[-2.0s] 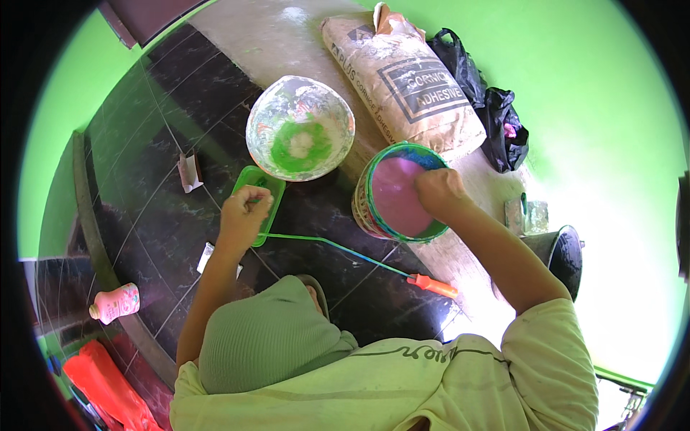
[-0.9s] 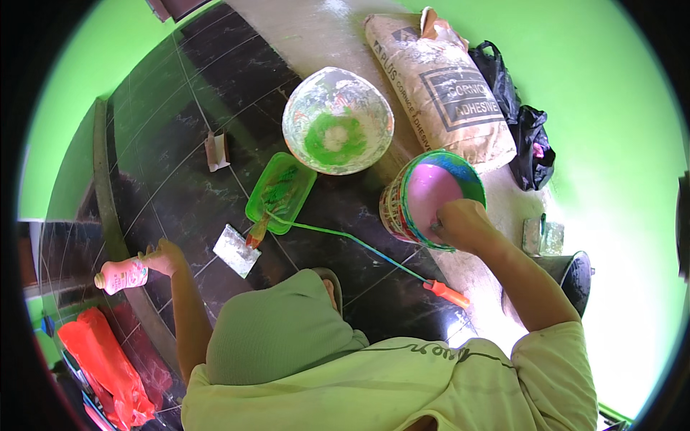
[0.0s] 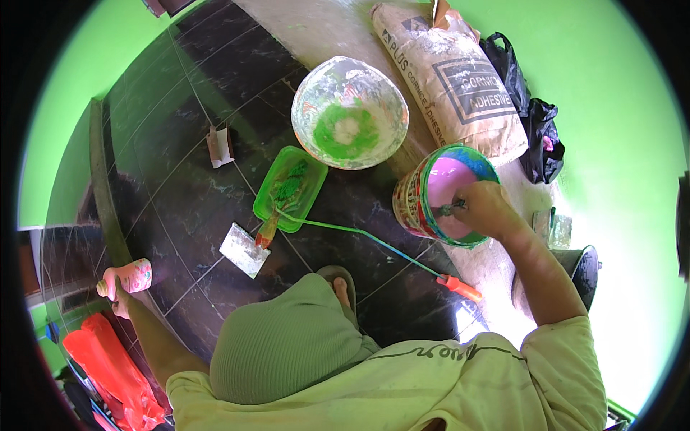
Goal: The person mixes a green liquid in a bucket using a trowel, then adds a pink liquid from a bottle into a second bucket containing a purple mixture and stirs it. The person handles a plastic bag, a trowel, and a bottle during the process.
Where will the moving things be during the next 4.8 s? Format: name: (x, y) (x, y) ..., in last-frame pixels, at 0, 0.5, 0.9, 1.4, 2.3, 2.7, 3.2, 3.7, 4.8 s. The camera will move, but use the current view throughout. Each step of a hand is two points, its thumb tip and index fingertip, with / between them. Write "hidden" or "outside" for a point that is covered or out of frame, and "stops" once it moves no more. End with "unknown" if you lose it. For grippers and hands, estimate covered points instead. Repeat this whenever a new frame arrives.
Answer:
pink plastic bottle: (128, 278) (132, 273) (139, 270) (132, 191) (387, 174) (398, 192) (412, 224) (412, 214) (395, 212)
gold bottle cap: (102, 288) (104, 284) (109, 279) (75, 210) (436, 155) (449, 185) (485, 202) (477, 214) (531, 218)
teal-handled stirring tool: (451, 207) (459, 204) (453, 197) (447, 188) (457, 222) hidden hidden hidden (493, 227)
left hand: (100, 277)/(107, 296) (96, 261)/(103, 278) (112, 257)/(113, 275) (109, 197)/(87, 193) (418, 209)/(399, 144) (409, 221)/(408, 160) (445, 266)/(453, 195) (432, 253)/(437, 196) (400, 252)/(416, 190)
right hand: (456, 211)/(459, 204) (466, 206)/(468, 202) (462, 216)/(469, 215) (460, 196)/(462, 196) (470, 225)/(473, 223) (493, 209)/(489, 185) (453, 208)/(480, 190) (468, 211)/(472, 191) (542, 207)/(527, 196)

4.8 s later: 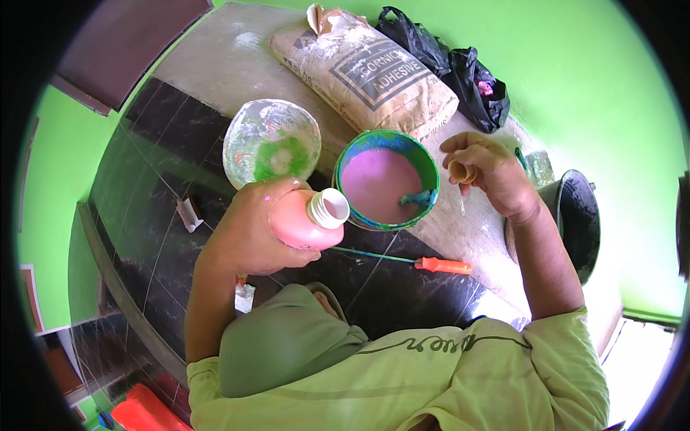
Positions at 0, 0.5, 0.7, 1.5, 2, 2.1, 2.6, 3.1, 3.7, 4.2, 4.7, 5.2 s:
pink plastic bottle: (299, 222) (309, 216) (310, 216) (322, 210) (324, 209) (324, 209) (324, 209) (324, 210) (323, 210) (326, 207) stops
gold bottle cap: (461, 171) (470, 182) (462, 194) (381, 199) (377, 203) stops
left hand: (313, 254)/(308, 197) (320, 246)/(319, 196) (319, 247)/(322, 195) (318, 240)/(325, 188) (317, 237)/(325, 187) (318, 237)/(325, 187) (316, 235)/(324, 186) (309, 234)/(319, 193) (306, 233)/(318, 190) (309, 224)/(318, 189) stops
right hand: (460, 155)/(445, 151) (491, 179)/(457, 162) (485, 191)/(446, 173) (376, 218)/(372, 191) (367, 220)/(368, 196) (367, 221)/(368, 196) (366, 222)/(366, 196) stops

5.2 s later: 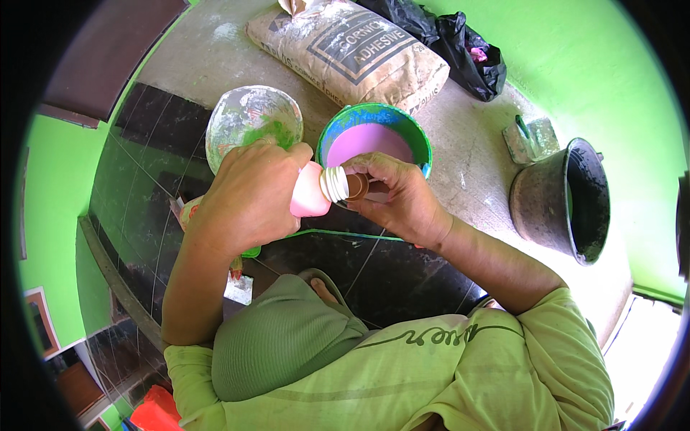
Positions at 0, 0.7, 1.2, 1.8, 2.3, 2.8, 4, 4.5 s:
gold bottle cap: (357, 186) (357, 185) (357, 185) (357, 185) (359, 184) (358, 183) (362, 178) (382, 158)
left hand: (288, 214)/(295, 173) (286, 208)/(294, 172) (287, 210)/(298, 172) (285, 207)/(295, 173) (287, 205)/(297, 171) (287, 205)/(297, 170) (302, 216)/(301, 164) (305, 227)/(299, 165)

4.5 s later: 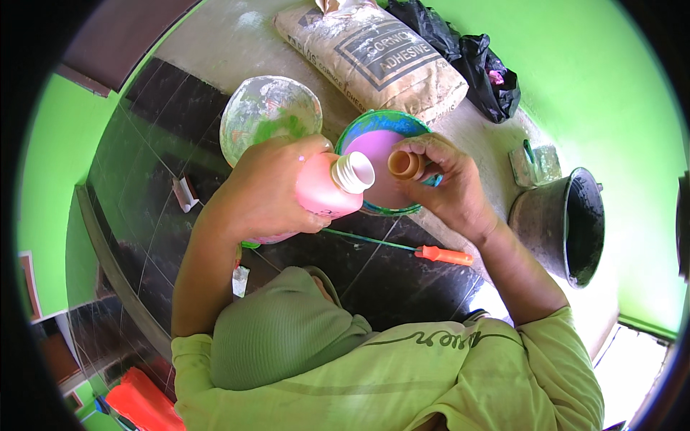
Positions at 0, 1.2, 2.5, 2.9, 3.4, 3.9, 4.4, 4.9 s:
pink plastic bottle: (323, 186) (332, 182) (344, 183) (341, 169) (336, 167) (334, 171) (339, 169) (346, 174)
gold bottle cap: (404, 164) (389, 172) (381, 174) (383, 169) (406, 162) (397, 165) (389, 169) (383, 167)
left hand: (323, 221)/(324, 159) (314, 201)/(324, 157) (313, 185)/(334, 159) (321, 192)/(333, 146) (323, 192)/(325, 148) (321, 198)/(328, 154) (315, 187)/(329, 143) (320, 180)/(336, 150)
right hand: (402, 186)/(399, 152) (390, 187)/(380, 162) (372, 193)/(368, 164) (376, 189)/(373, 158) (408, 169)/(399, 151) (440, 134)/(414, 112) (390, 184)/(381, 160) (374, 186)/(372, 158)

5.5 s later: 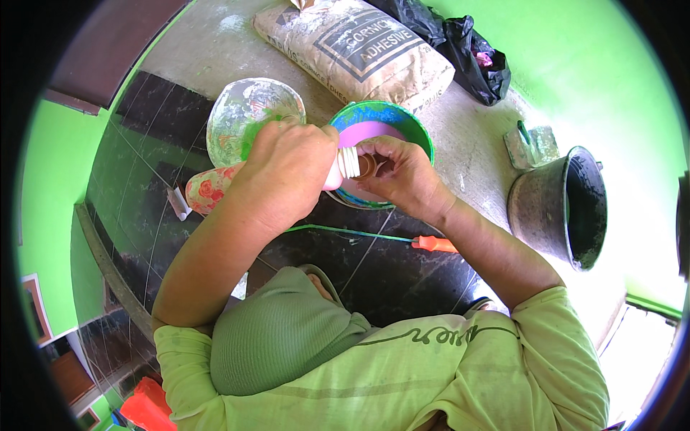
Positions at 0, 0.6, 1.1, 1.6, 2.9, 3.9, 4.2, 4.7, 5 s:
pink plastic bottle: (221, 185) (220, 186) (221, 183) (327, 164) (319, 169) (220, 191) (220, 185) stops
gold bottle cap: (367, 166) (366, 167) (365, 167) (365, 164) (401, 157) (367, 171) stops
left hand: (305, 173)/(318, 155) (305, 173)/(318, 157) (304, 172)/(317, 154) (302, 175)/(315, 143) (303, 188)/(306, 147) (305, 178)/(318, 159) (307, 172)/(319, 158) stops
right hand: (357, 184)/(352, 157) (355, 184)/(351, 159) (352, 185)/(349, 159) (356, 182)/(353, 156) (395, 167)/(384, 142) (357, 190)/(357, 160) unknown

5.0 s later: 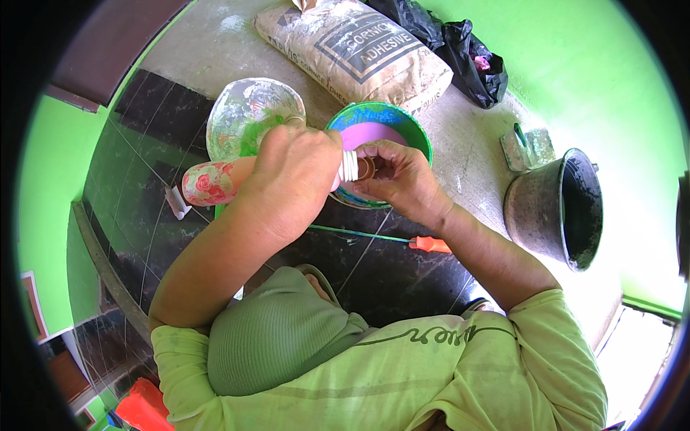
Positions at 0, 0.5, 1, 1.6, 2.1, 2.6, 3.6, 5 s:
pink plastic bottle: (221, 180) (223, 179) (224, 175) (221, 181) (311, 159) (275, 163) (237, 168) (275, 205)
gold bottle cap: (365, 168) (367, 167) (367, 166) (365, 165) (381, 146) (400, 113) hidden (515, 252)
left hand: (313, 169)/(321, 159) (314, 169)/(322, 157) (317, 167)/(324, 155) (308, 168)/(320, 149) (308, 187)/(305, 129) (286, 197)/(274, 127) (259, 201)/(242, 130) (289, 238)/(280, 160)
right hand: (354, 188)/(351, 160) (355, 189)/(353, 161) (357, 189)/(353, 160) (358, 187)/(354, 156) (378, 165)/(371, 137) (415, 123)/(382, 97) (391, 161)/(391, 141) (554, 272)/(478, 226)

